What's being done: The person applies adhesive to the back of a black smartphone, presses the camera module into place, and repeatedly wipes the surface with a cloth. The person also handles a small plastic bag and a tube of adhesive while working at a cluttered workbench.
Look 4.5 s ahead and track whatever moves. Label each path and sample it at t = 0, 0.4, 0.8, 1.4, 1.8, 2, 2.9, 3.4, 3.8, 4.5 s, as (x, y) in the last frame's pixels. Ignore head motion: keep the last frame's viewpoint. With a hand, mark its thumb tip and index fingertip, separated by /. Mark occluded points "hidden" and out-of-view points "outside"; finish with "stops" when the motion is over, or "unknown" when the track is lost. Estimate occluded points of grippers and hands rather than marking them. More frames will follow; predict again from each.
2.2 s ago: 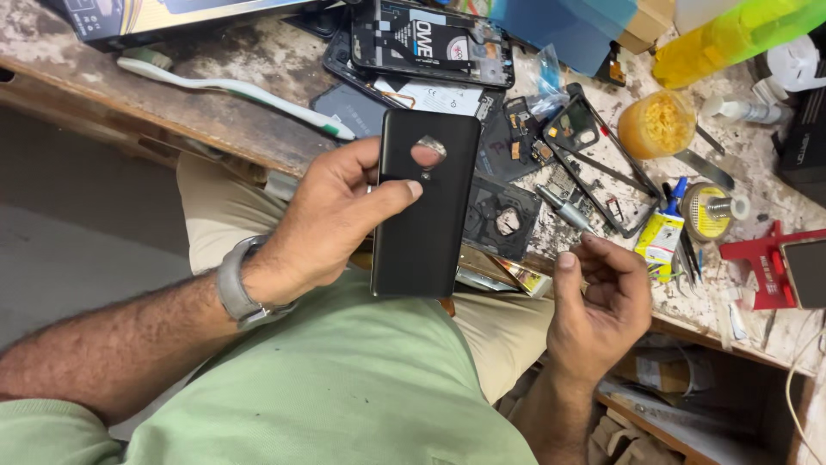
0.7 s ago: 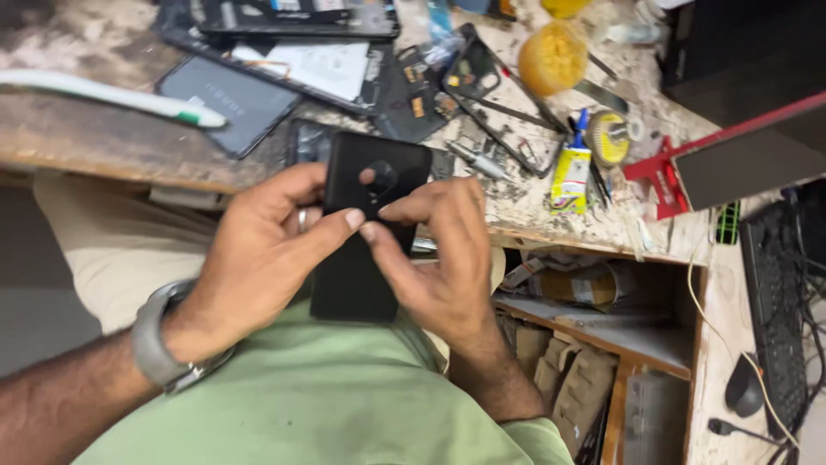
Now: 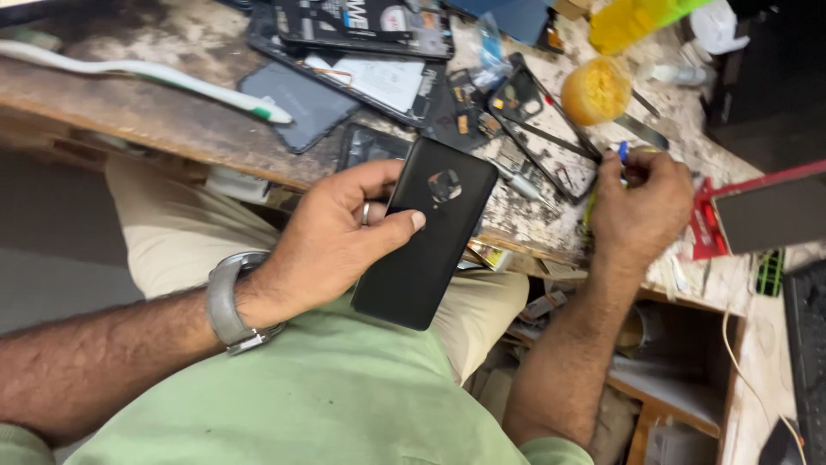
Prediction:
black phone back cover: (425, 234) (357, 194) (362, 201) (335, 189) (304, 170) (311, 170) (345, 186) stops
yellow adhesive tube with blue nozzle: (607, 185) (610, 160) (603, 159) (585, 156) (585, 156) (575, 168) (460, 143) (235, 149) (238, 150) (231, 151)
left hand: (414, 217)/(431, 179) (343, 182)/(357, 139) (349, 187)/(362, 146) (318, 174)/(330, 128) (287, 155)/(297, 111) (294, 157)/(307, 114) (339, 175)/(352, 132) (343, 174)/(352, 125) (339, 175)/(349, 126) (334, 176)/(343, 124)
right hand: (610, 159)/(628, 168) (607, 150)/(620, 150) (605, 141)/(620, 138) (610, 139)/(622, 134) (612, 176)/(637, 169) (596, 196)/(629, 186) (611, 199)/(648, 189) (410, 203)/(427, 185) (405, 207)/(420, 189) (405, 209)/(420, 191)

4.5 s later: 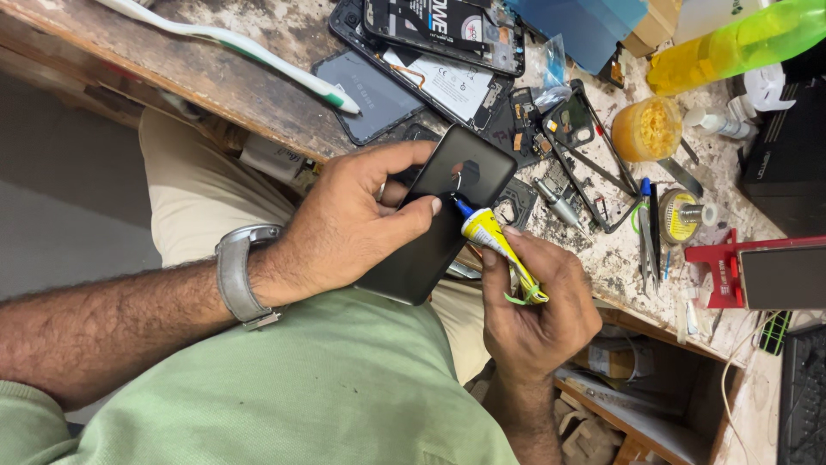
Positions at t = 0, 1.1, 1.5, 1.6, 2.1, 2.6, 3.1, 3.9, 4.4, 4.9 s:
yellow adhesive tube with blue nozzle: (497, 243) (521, 225) (515, 217) (509, 214) (484, 226) (480, 234) (508, 251) (635, 268) (621, 249) (621, 249)
right hand: (491, 247)/(515, 235) (512, 230)/(539, 223) (506, 222)/(534, 213) (503, 221)/(528, 212) (481, 230)/(506, 219) (476, 237)/(500, 227) (502, 255)/(528, 245) (648, 263)/(665, 271) (611, 251)/(632, 252) (440, 221)/(455, 215)

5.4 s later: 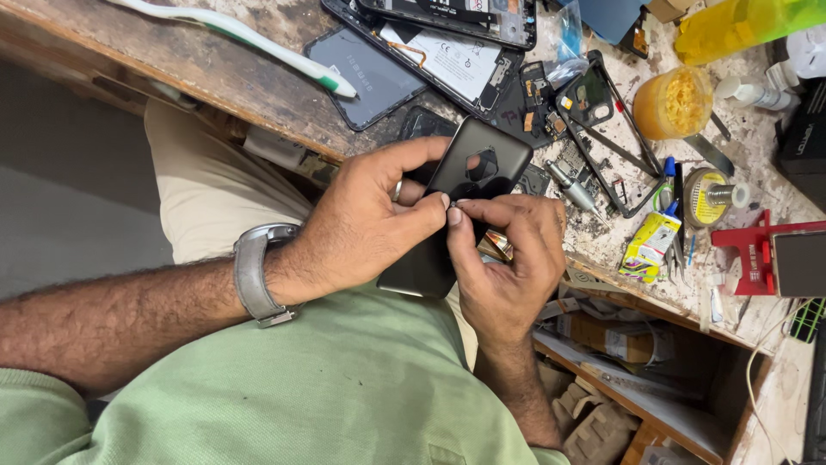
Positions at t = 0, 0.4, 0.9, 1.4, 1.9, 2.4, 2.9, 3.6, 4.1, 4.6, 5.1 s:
black phone back cover: (453, 209) (453, 204) (443, 204) (441, 204) (440, 206) (430, 193) (408, 173) (347, 147) (345, 147) (357, 171) (395, 191)
small diamond-shaped camera lens cover: hidden hidden hidden hidden hidden hidden hidden (432, 154) (419, 143) (494, 127) (455, 155)
left hand: (444, 202)/(469, 154) (439, 200)/(464, 149) (432, 196)/(458, 149) (425, 204)/(455, 151) (418, 206)/(453, 147) (400, 192)/(434, 136) (378, 170)/(408, 118) (308, 134)/(334, 74) (315, 133)/(346, 81) (346, 140)/(365, 113) (400, 163)/(410, 134)
right hand: (455, 213)/(468, 207) (454, 209)/(464, 202) (449, 217)/(449, 200) (457, 223)/(465, 186) (445, 218)/(458, 180) (548, 202)/(562, 189) (479, 195)/(500, 168) (546, 151)/(556, 136) (429, 169)/(444, 132) (501, 144)/(514, 135) (472, 174)/(493, 150)

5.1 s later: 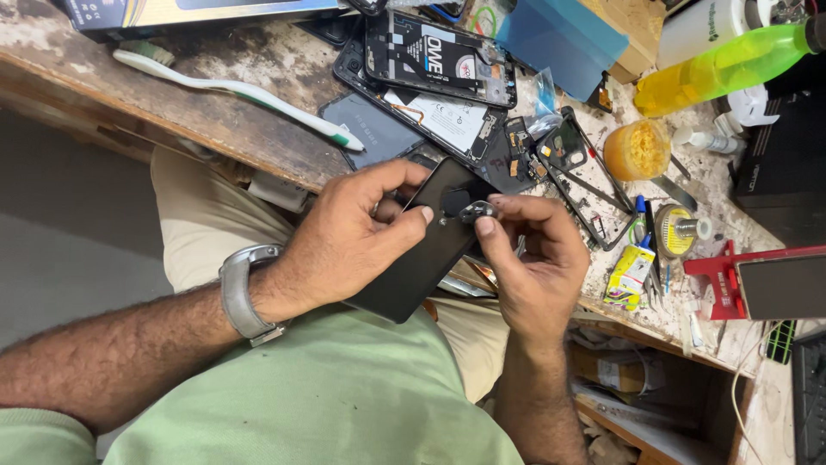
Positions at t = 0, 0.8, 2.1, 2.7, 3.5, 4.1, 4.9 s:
black phone back cover: (423, 240) (429, 252) (432, 250) (436, 252) (428, 251) (429, 251) (439, 256)
small diamond-shaped camera lens cover: (476, 211) (462, 218) (461, 217) (457, 224) (457, 217) (461, 209) (471, 210)
left hand: (428, 217)/(434, 192) (431, 228)/(439, 205) (436, 226)/(445, 206) (435, 224)/(438, 209) (433, 222)/(438, 207) (436, 217)/(443, 202) (436, 250)/(459, 191)
right hand: (486, 223)/(504, 204) (478, 219)/(503, 215) (471, 216)/(508, 188) (467, 224)/(508, 194) (458, 223)/(493, 193) (459, 218)/(482, 205) (470, 217)/(489, 202)

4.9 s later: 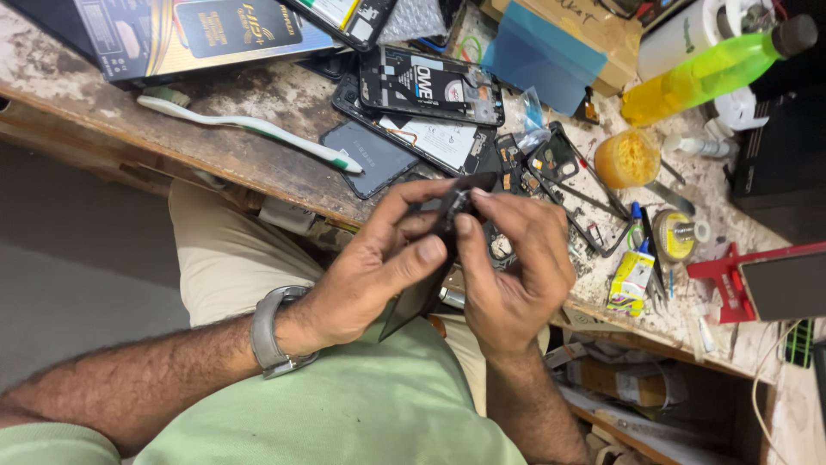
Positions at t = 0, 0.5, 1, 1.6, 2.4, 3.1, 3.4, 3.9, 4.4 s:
black phone back cover: (435, 253) (451, 273) (518, 252) (504, 251) (488, 239) stops
small diamond-shaped camera lens cover: (460, 203) (509, 223) (562, 244) (552, 245) (534, 230) stops
left hand: (431, 245)/(451, 192) (469, 295)/(495, 207) (547, 357)/(544, 202) (528, 345)/(537, 202) (507, 325)/(521, 189) (508, 327)/(523, 186) (504, 315)/(522, 185) (503, 310)/(525, 191) (504, 303)/(527, 185)
right hand: (463, 215)/(480, 198) (479, 246)/(509, 218) (591, 265)/(592, 207) (563, 277)/(557, 192) (562, 242)/(541, 182) (563, 237)/(539, 183) (547, 246)/(533, 185) (545, 256)/(517, 207) (544, 250)/(518, 201)

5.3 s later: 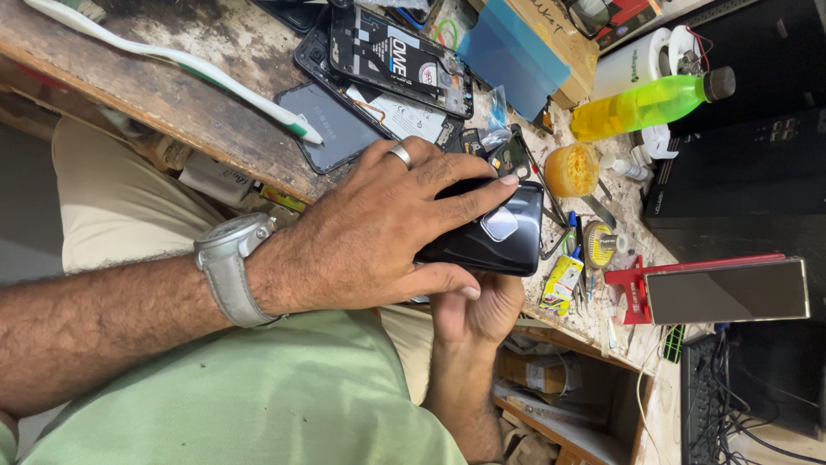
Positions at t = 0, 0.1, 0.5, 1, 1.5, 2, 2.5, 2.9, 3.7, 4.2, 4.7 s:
black phone back cover: (452, 229) (451, 228) (451, 228) (458, 233) (456, 228) (455, 232) (458, 234) (457, 229) (439, 220) (433, 214) (450, 224)
small diamond-shaped camera lens cover: (499, 225) (499, 222) (499, 222) (504, 227) (502, 226) (500, 229) (502, 234) (502, 230) (485, 221) (480, 216) (498, 224)
left hand: (468, 298)/(504, 186) (469, 298)/(503, 186) (471, 297)/(502, 184) (477, 304)/(505, 189) (474, 297)/(508, 187) (469, 295)/(502, 186) (476, 304)/(510, 193) (476, 296)/(513, 184) (452, 284)/(490, 176) (447, 275)/(487, 165) (477, 295)/(511, 179)
right hand: (513, 247)/(497, 206) (518, 251)/(503, 209) (518, 252)/(509, 209) (521, 264)/(500, 211) (527, 253)/(508, 209) (531, 256)/(514, 209) (539, 256)/(516, 212) (533, 249)/(514, 203) (513, 248)/(496, 203) (497, 244)/(485, 206) (501, 251)/(497, 210)

